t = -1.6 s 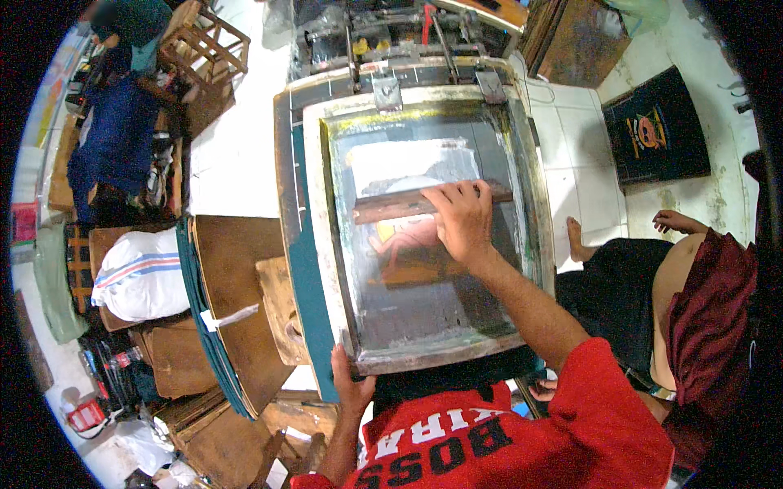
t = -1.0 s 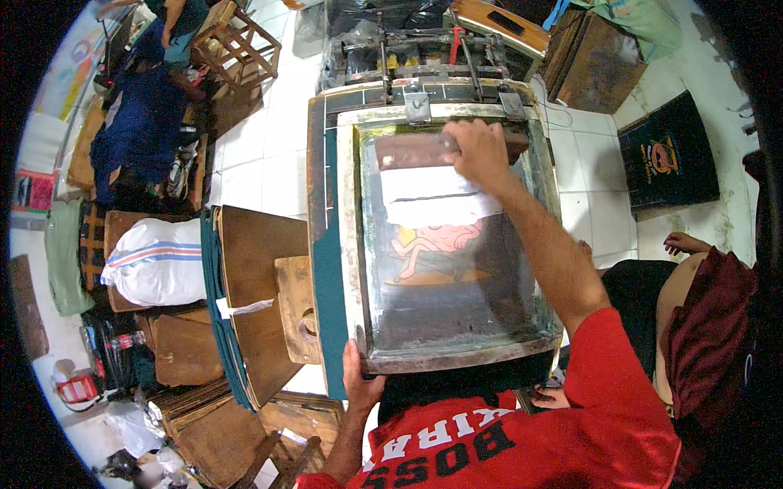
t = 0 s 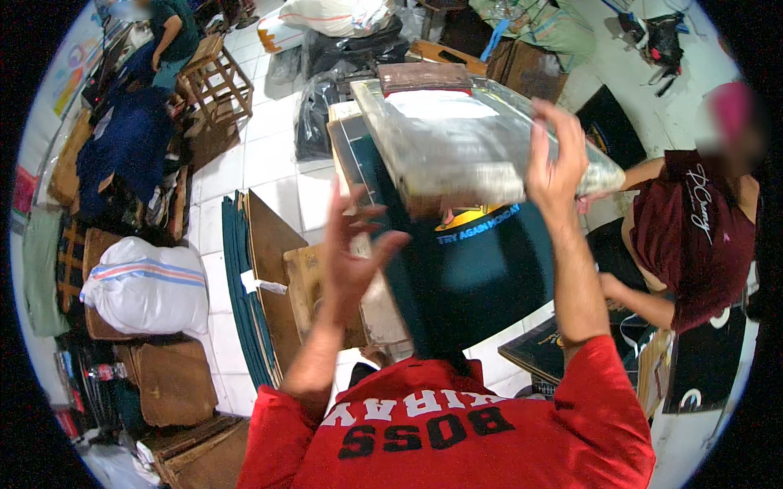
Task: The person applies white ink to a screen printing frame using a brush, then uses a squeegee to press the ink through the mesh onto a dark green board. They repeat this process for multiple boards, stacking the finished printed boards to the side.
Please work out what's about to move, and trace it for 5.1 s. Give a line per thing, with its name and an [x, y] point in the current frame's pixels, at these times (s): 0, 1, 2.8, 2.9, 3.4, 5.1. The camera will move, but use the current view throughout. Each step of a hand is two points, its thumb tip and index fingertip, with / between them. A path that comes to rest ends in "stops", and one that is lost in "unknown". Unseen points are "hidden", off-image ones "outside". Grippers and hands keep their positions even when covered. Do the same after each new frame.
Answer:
screen printing frame: [471, 141] [468, 39] outside outside [478, 11] hidden
board with dark green printed fabric: hidden hidden [314, 265] [315, 263] [341, 263] [430, 223]
left hand: [383, 244]/[331, 193] [241, 310]/[235, 303] [307, 378]/[303, 389] [298, 378]/[309, 381] [268, 365]/[278, 372] [368, 306]/[337, 307]
right hand: [533, 129]/[537, 113] outside outside outside outside unknown

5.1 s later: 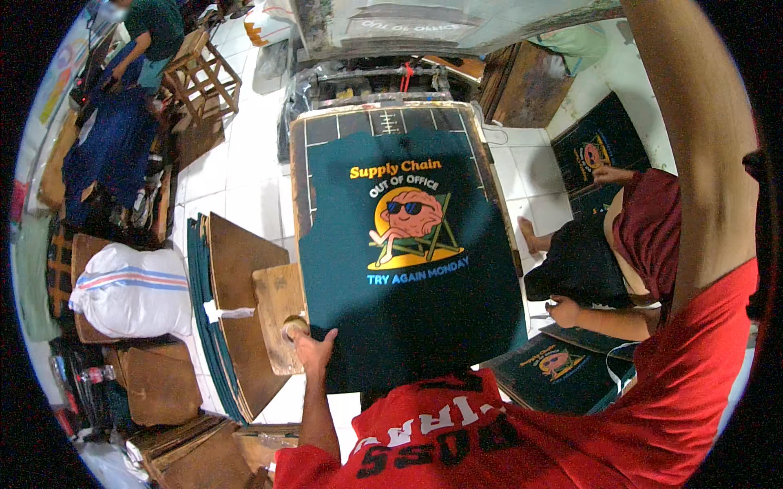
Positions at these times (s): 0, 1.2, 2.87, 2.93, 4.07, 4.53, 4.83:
wooden squeegee: hidden hidden hidden hidden [386, 148] [415, 182] [416, 186]
screen printing frame: hidden [402, 28] [437, 35] [461, 38] [412, 230] stops

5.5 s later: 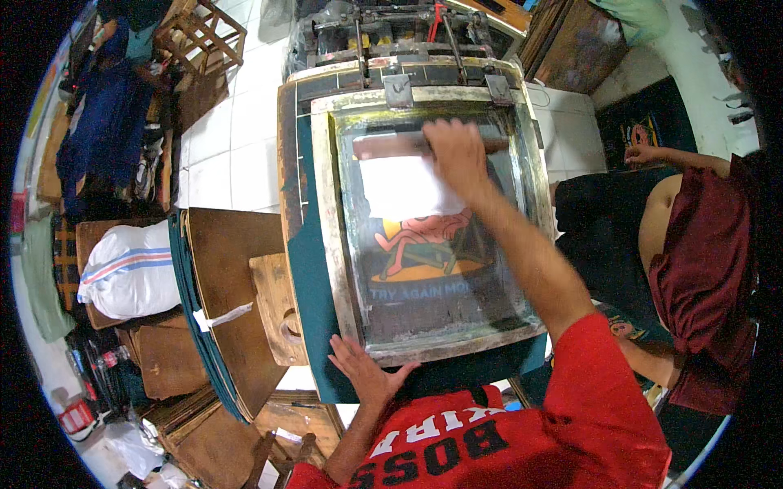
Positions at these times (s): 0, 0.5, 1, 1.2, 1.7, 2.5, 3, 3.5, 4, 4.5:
wooden squeegee: [431, 145] [427, 135] [437, 199] [440, 193] [404, 110] [416, 66] stops
screen printing frame: [429, 228] [426, 228] [429, 228] [430, 229] [433, 231] [416, 264] outside outside outside outside
board with dark green printed fabric: hidden hidden hidden hidden hidden hidden hidden [234, 292] [158, 319] [295, 290]
right hand: [433, 154]/[432, 137] [433, 143]/[425, 124] [447, 204]/[440, 189] [447, 202]/[439, 187] [419, 117]/[413, 90] [635, 354]/[659, 294] unknown

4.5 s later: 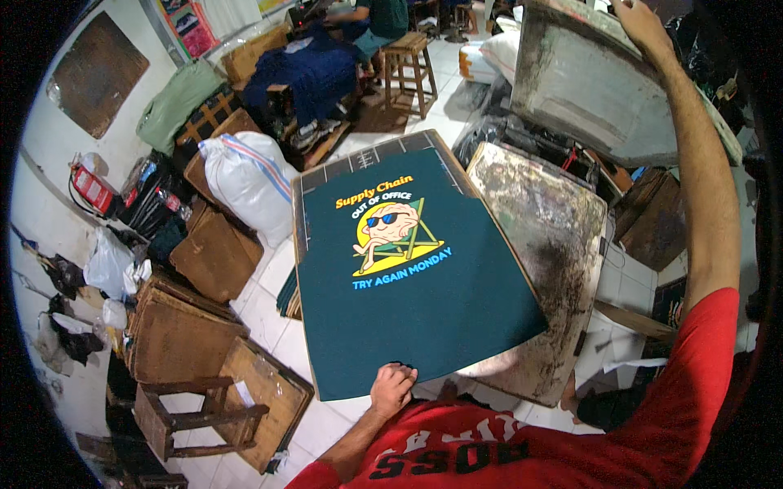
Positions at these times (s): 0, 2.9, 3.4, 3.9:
wooden squeegee: [557, 161] [557, 161] [557, 161] [545, 187]
screen printing frame: [612, 92] hidden [551, 246] [517, 271]
board with dark green printed fabric: [401, 263] [499, 291] stops
left hand: [410, 383]/[418, 370] [408, 303]/[382, 285] [437, 264]/[463, 269] [437, 328]/[418, 324]

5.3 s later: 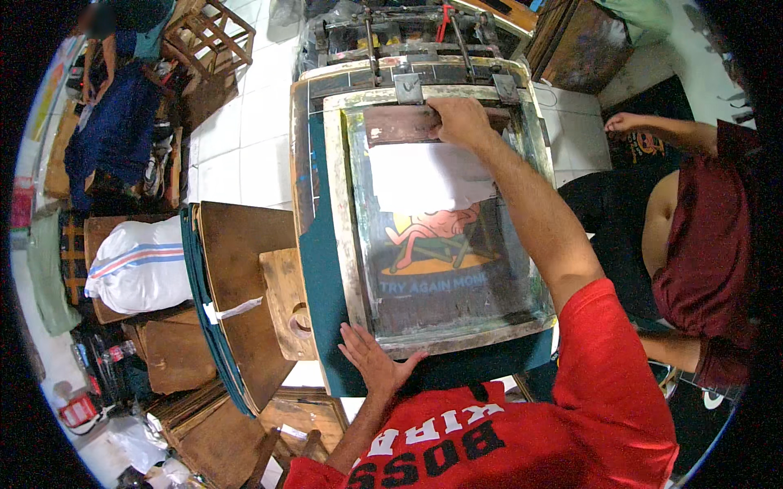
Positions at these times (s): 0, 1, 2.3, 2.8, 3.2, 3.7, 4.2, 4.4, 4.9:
wooden squeegee: [431, 123] [448, 196] [424, 111] [424, 111] hidden hidden hidden hidden hidden
screen printing frame: [438, 220] [439, 226] [441, 232] [434, 171] outside outside outside outside outside
board with dark green printed fabric: hidden hidden hidden hidden [233, 300] [232, 295] [229, 298] [230, 293] [152, 357]
left hand: [424, 354]/[354, 326] [424, 354]/[355, 324] [398, 359]/[339, 320] [263, 339]/[220, 298] [231, 326]/[231, 315] [232, 328]/[225, 316] [225, 326]/[222, 321] [226, 318]/[220, 312] [151, 382]/[148, 381]
right hand: [437, 133]/[435, 113] [454, 204]/[447, 183] [459, 245]/[469, 222] [718, 248]/[712, 179] unknown

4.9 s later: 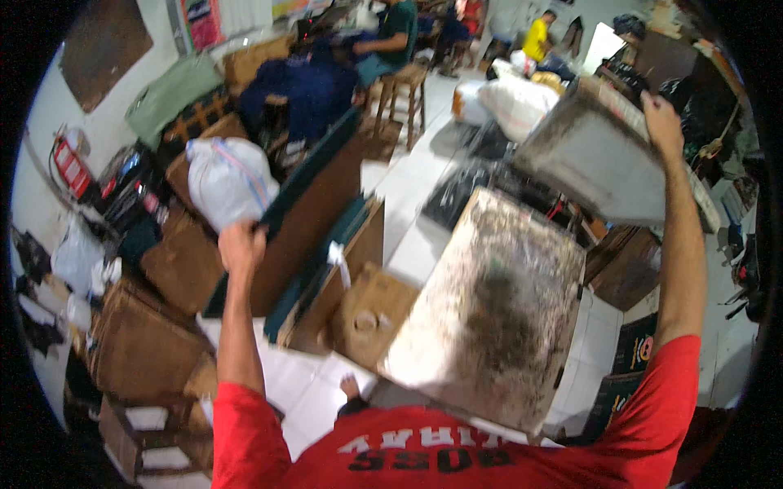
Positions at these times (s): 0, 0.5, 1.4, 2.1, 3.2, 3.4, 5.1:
screen printing frame: [606, 153] [608, 155] [613, 162] [598, 166] [596, 164] [595, 163] [585, 185]
board with dark green printed fabric: [294, 220] [381, 309] [386, 303] [491, 327] [488, 325] [488, 324] [502, 312]
left hand: [265, 228]/[258, 226] [411, 407]/[410, 393] [274, 334]/[270, 346] [399, 345]/[378, 333] [393, 343]/[369, 321] [396, 346]/[367, 322] [557, 356]/[563, 334]
right hand: [643, 94]/[652, 101] [632, 78]/[639, 82] [640, 89]/[649, 105] [641, 81]/[649, 89] unknown

